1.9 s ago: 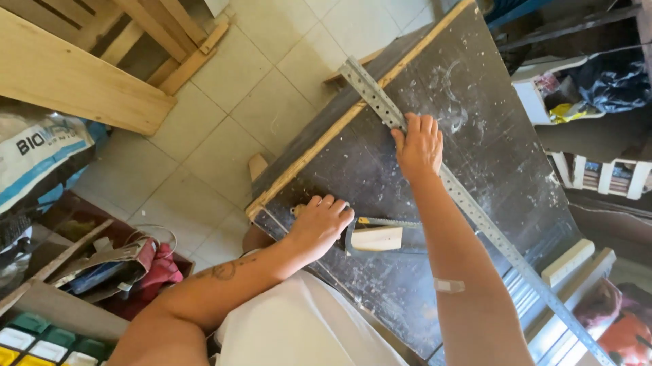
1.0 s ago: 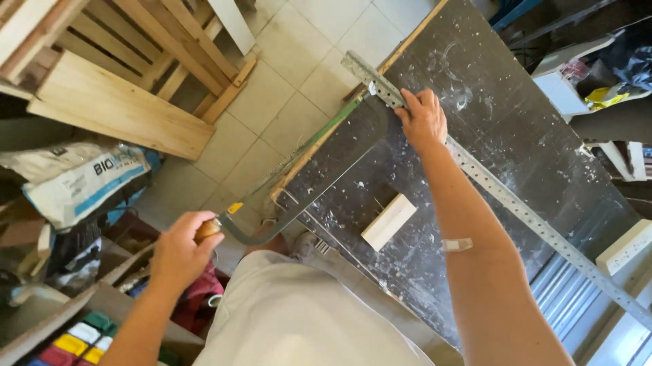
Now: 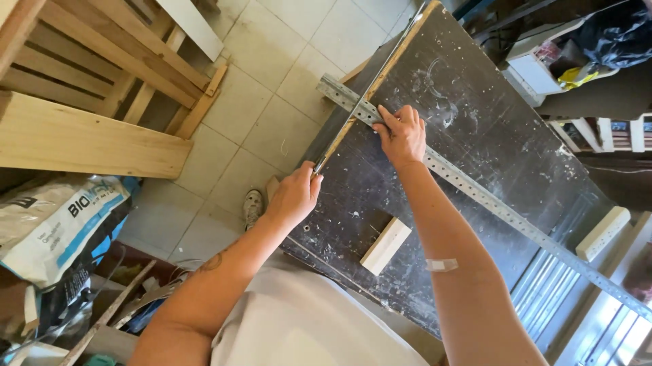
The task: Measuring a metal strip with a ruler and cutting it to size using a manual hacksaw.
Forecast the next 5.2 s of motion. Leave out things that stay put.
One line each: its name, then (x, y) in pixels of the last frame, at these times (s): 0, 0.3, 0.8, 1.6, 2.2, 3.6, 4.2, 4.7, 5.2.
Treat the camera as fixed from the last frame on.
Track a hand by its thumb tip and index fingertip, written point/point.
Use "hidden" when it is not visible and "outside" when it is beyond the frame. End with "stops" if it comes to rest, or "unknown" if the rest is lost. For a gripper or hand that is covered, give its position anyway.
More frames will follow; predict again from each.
hacksaw with wooden handle: (367, 94) (371, 92) (371, 94) (379, 88) (380, 85) (384, 76) (384, 77) (377, 92) (386, 89)
perforated metal strip: (485, 198) (484, 195) (478, 190) (473, 181) (468, 176) (466, 181) (467, 172) (464, 171) (455, 170)
left hand: (321, 180)/(316, 173) (328, 173)/(322, 169) (331, 172)/(321, 170) (340, 164)/(327, 168) (347, 155)/(333, 160) (355, 139)/(338, 147) (348, 148)/(331, 150) (344, 163)/(324, 168) (363, 148)/(334, 167)
right hand: (373, 126)/(381, 108) (369, 123)/(377, 105) (363, 117)/(371, 104) (364, 118)/(371, 105) (366, 117)/(374, 107) stops

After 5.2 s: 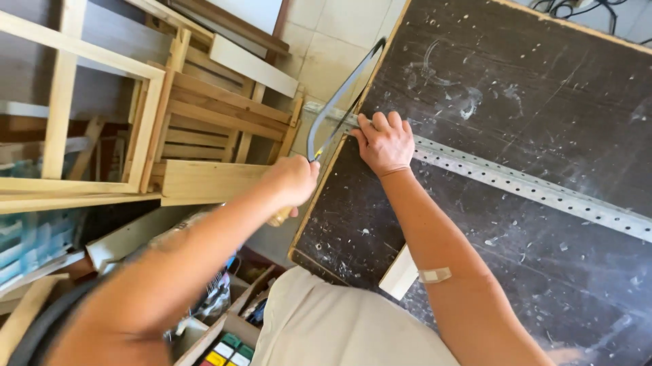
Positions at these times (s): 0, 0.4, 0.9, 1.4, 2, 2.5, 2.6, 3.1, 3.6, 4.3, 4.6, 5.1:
hacksaw with wooden handle: (341, 107) (350, 102) (348, 92) (354, 93) (354, 91) (350, 106) (353, 98) (351, 101) (356, 110) (353, 106) (342, 121) (344, 126)
perforated metal strip: (481, 171) (482, 172) (480, 169) (480, 170) (474, 168) (475, 171) (477, 165) (472, 163) (474, 175) (472, 171) (467, 166) (472, 172)
left hand: (321, 171)/(306, 191) (334, 139)/(316, 165) (332, 129)/(310, 147) (339, 132)/(319, 146) (338, 157)/(319, 176) (327, 178)/(311, 187) (328, 177)/(313, 186) (334, 173)/(325, 183) (334, 176)/(324, 184) (336, 171)/(327, 176) (321, 199)/(312, 205) (323, 197)/(314, 204)

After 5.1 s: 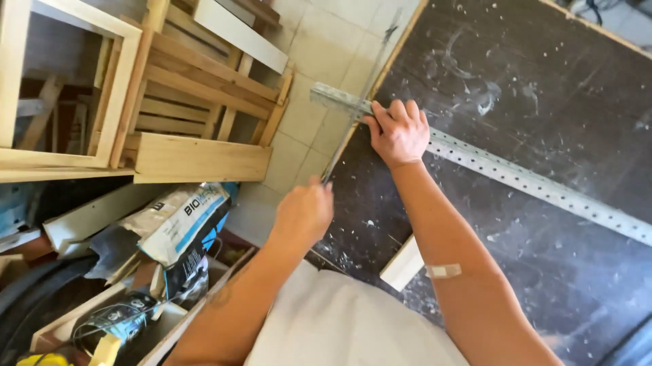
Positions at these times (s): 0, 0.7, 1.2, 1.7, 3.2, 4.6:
hacksaw with wooden handle: (359, 107) (371, 81) (367, 72) (360, 89) (359, 107) (359, 97)
perforated metal strip: (485, 165) (490, 163) (488, 160) (488, 168) (487, 179) (485, 177)
left hand: (331, 182)/(318, 188) (339, 161)/(329, 169) (338, 157)/(328, 170) (334, 168)/(322, 179) (332, 173)/(318, 188) (334, 170)/(322, 184)

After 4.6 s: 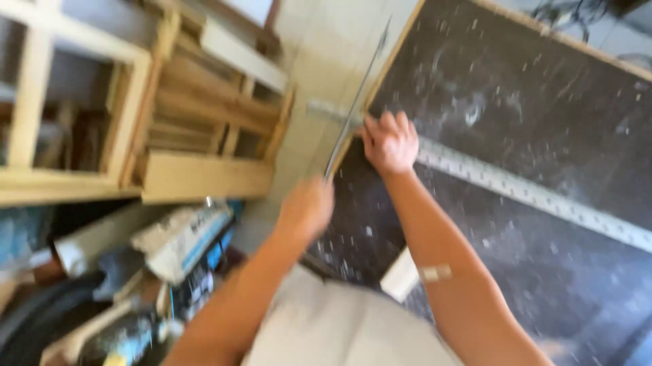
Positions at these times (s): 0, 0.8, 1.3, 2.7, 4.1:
hacksaw with wooden handle: (354, 107) (363, 87) (363, 89) (351, 88) (338, 114)
perforated metal strip: (481, 177) (486, 176) (480, 174) (470, 166) (475, 169)
left hand: (334, 177)/(323, 191) (339, 154)/(332, 168) (335, 164)/(326, 174) (335, 158)/(327, 173) (326, 191)/(307, 196)
right hand: (362, 127)/(369, 118) (361, 123)/(369, 114) (361, 125)/(369, 116) (357, 128)/(364, 121) (349, 139)/(363, 132)

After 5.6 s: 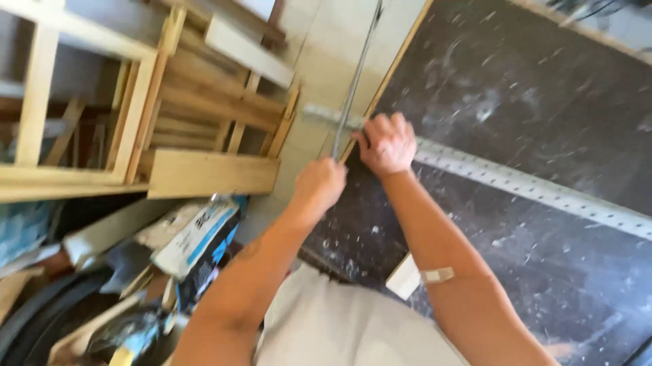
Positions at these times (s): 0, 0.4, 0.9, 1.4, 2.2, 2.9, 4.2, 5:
hacksaw with wooden handle: (352, 89) (357, 87) (352, 88) (351, 89) (342, 120) (346, 125) (345, 115) (341, 114)
left hand: (344, 156)/(332, 168) (338, 171)/(328, 183) (337, 174)/(324, 183) (333, 171)/(322, 179) (319, 195)/(306, 204) (328, 181)/(315, 192) (326, 175)/(307, 171) (324, 187)/(313, 181)
right hand: (359, 128)/(372, 126) (358, 131)/(371, 126) (357, 128)/(372, 127) (357, 127)/(370, 125) (357, 126)/(371, 126) (362, 132)/(370, 134) (355, 137)/(366, 133) (376, 114)/(388, 108)

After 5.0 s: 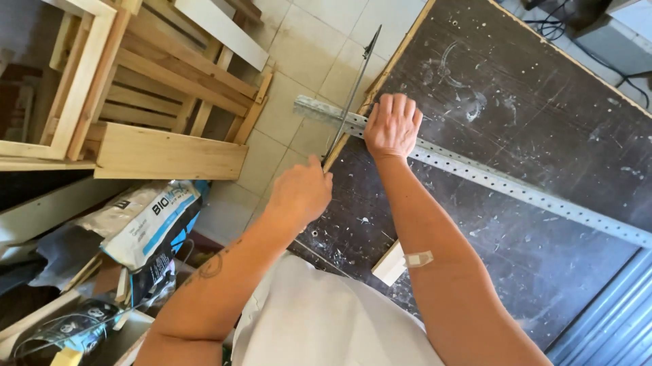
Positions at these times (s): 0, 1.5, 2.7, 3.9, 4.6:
hacksaw with wooden handle: (348, 104) (352, 88) (350, 100) (344, 104) (344, 105)
perforated metal strip: (475, 174) (465, 167) (472, 170) (459, 169) (456, 176)
left hand: (329, 178)/(312, 171) (343, 147)/(329, 165) (348, 156)/(323, 165) (336, 168)/(324, 183) (330, 169)/(320, 174)
right hand: (374, 107)/(386, 103) (353, 128)/(367, 122) (350, 134)/(364, 129) stops

